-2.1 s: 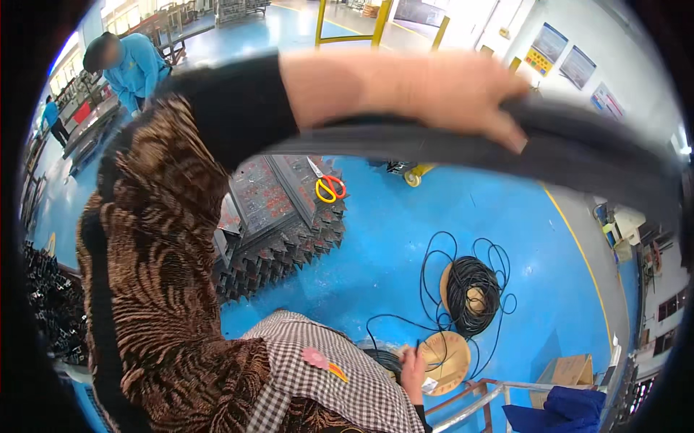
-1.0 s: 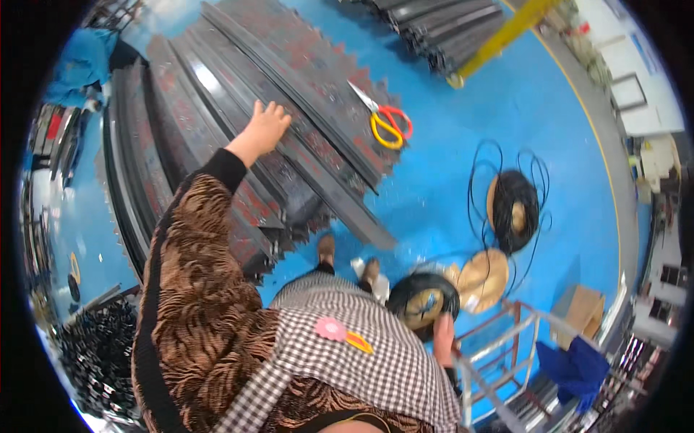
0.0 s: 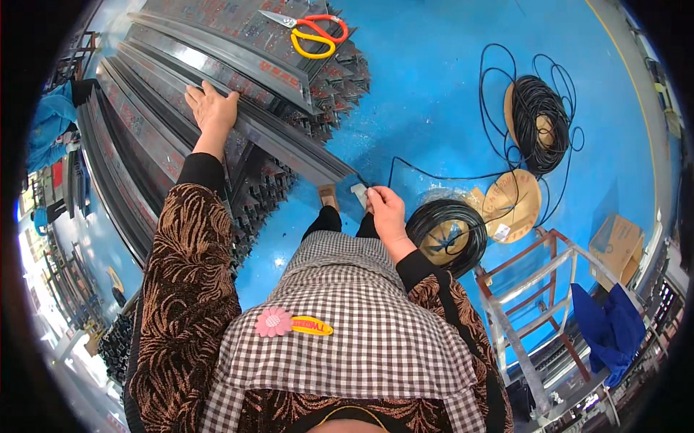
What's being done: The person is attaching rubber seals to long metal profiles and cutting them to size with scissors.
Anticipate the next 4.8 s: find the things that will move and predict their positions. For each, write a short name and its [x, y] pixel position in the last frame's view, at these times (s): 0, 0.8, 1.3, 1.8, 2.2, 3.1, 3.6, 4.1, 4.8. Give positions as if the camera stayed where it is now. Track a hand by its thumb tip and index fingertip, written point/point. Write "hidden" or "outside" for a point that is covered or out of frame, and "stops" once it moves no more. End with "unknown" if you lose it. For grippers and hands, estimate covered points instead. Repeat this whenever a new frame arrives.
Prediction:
long dark grey metal profile: [222, 103] [222, 104] [222, 105] [218, 105] [223, 106] [211, 101] [210, 91] [213, 97] [216, 101]
black rubber seal strip: [374, 187] [369, 184] [370, 184] [368, 181] [370, 184] [380, 186] [393, 173] [379, 178] [381, 185]
left hand: [228, 93]/[201, 84] [230, 94]/[205, 87] [229, 95]/[204, 88] [224, 95]/[203, 85] [231, 98]/[210, 86] [237, 98]/[223, 90] [243, 89]/[223, 80] [240, 95]/[220, 83] [239, 98]/[222, 88]
right hand: [371, 192]/[366, 194] [368, 188]/[364, 191] [365, 186]/[367, 189] [369, 186]/[369, 190] [373, 187]/[373, 187] [377, 184]/[375, 184] [385, 185]/[382, 187] [380, 182]/[378, 182] [380, 191]/[381, 186]

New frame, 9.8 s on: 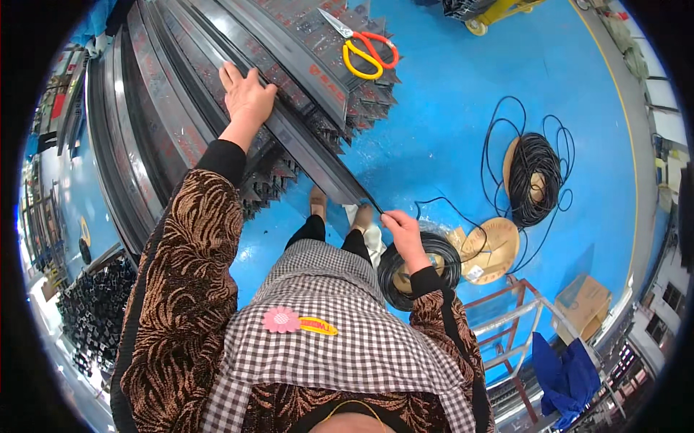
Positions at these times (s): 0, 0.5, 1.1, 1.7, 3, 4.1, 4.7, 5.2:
long dark grey metal profile: [252, 92] [257, 87] [246, 94] [248, 96] [252, 82] [248, 84] [234, 86] [228, 94]
black rubber seal strip: [383, 214] [378, 205] [383, 215] [376, 206] [381, 204] [376, 200] [369, 200] [367, 204]
left hand: [265, 87]/[250, 75] [271, 88]/[257, 80] [264, 87]/[248, 79] [262, 89]/[246, 77] [272, 91]/[260, 86] [267, 93]/[257, 84] [260, 104]/[254, 85] [252, 110]/[249, 89]
right hand: [381, 215]/[378, 216] [381, 213]/[380, 212] [383, 218]/[381, 216] [380, 214]/[379, 212] [384, 211]/[383, 208] [371, 205]/[371, 201] [361, 206]/[370, 211] [358, 209]/[363, 209]

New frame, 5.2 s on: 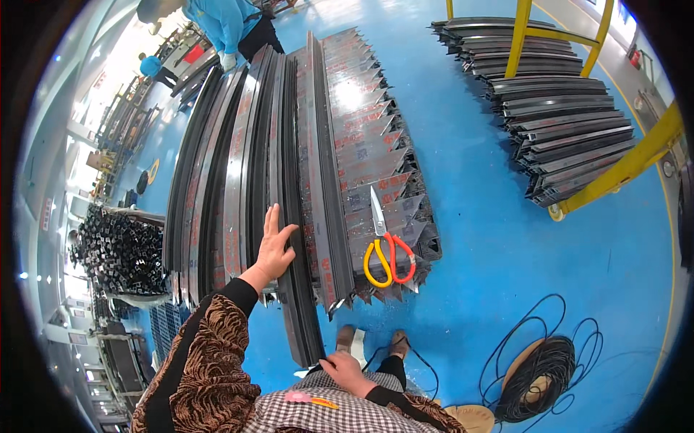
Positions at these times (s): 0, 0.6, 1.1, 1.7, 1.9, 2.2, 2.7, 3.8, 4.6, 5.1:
long dark grey metal profile: [285, 211] [294, 223] [304, 259] stops
long dark grey metal profile: [325, 179] [325, 179] [325, 179] [325, 179] [325, 179] [325, 179] [325, 179] [325, 179] [324, 175] [321, 200]
scissors with red and yellow handles: [385, 245] [391, 243] [397, 231] [416, 357] [380, 398] [369, 391] [370, 389] [387, 225] [383, 230] [383, 230]
black rubber seal strip: [331, 364] [369, 382] [321, 373] [310, 379] [311, 380] [310, 381] [307, 381] [320, 419] [214, 311] [294, 356]
left hand: [288, 247]/[294, 227] [284, 290]/[280, 270] [349, 377]/[353, 365] [340, 375]/[347, 375] [341, 375]/[348, 375] [341, 374]/[349, 373] [340, 374]/[348, 369] [359, 389]/[370, 386] [274, 277]/[276, 280] [336, 396]/[357, 383]
right hand: [325, 361]/[332, 362] [402, 263]/[405, 243] [406, 248]/[410, 228] [406, 366]/[412, 349] [389, 409]/[387, 391] [379, 402]/[375, 386] [379, 399]/[377, 385] [393, 232]/[397, 223] [344, 268]/[353, 246] [340, 293]/[356, 265]

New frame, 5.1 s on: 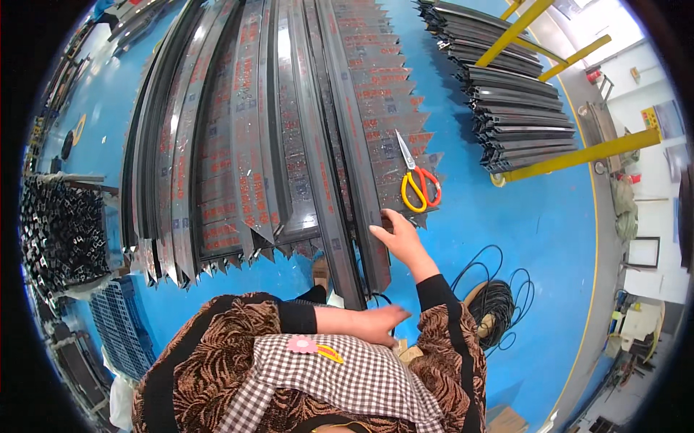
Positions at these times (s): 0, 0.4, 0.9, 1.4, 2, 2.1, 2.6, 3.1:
long dark grey metal profile: [321, 162] [318, 153] [329, 143] [330, 147] [342, 166] [340, 176] [358, 214] [491, 194]
long dark grey metal profile: [354, 146] [349, 136] [359, 138] [357, 143] [366, 161] [365, 171] [388, 203] [519, 193]
black rubber seal strip: [380, 298] [391, 330] [391, 330] [391, 330] [391, 330] [391, 330] [391, 330] hidden
left hand: [392, 333]/[408, 314] [330, 190]/[315, 177] [357, 208]/[344, 202] [353, 216]/[350, 217] [349, 228]/[368, 237] [350, 220]/[368, 226] [381, 237]/[396, 238] [498, 215]/[509, 218]
right hand: [373, 235]/[384, 208] [364, 227]/[373, 205] [374, 255]/[393, 224] [364, 248]/[387, 215] [388, 273]/[406, 251] [395, 299]/[414, 274] [455, 352]/[470, 329] [521, 330]/[535, 312]

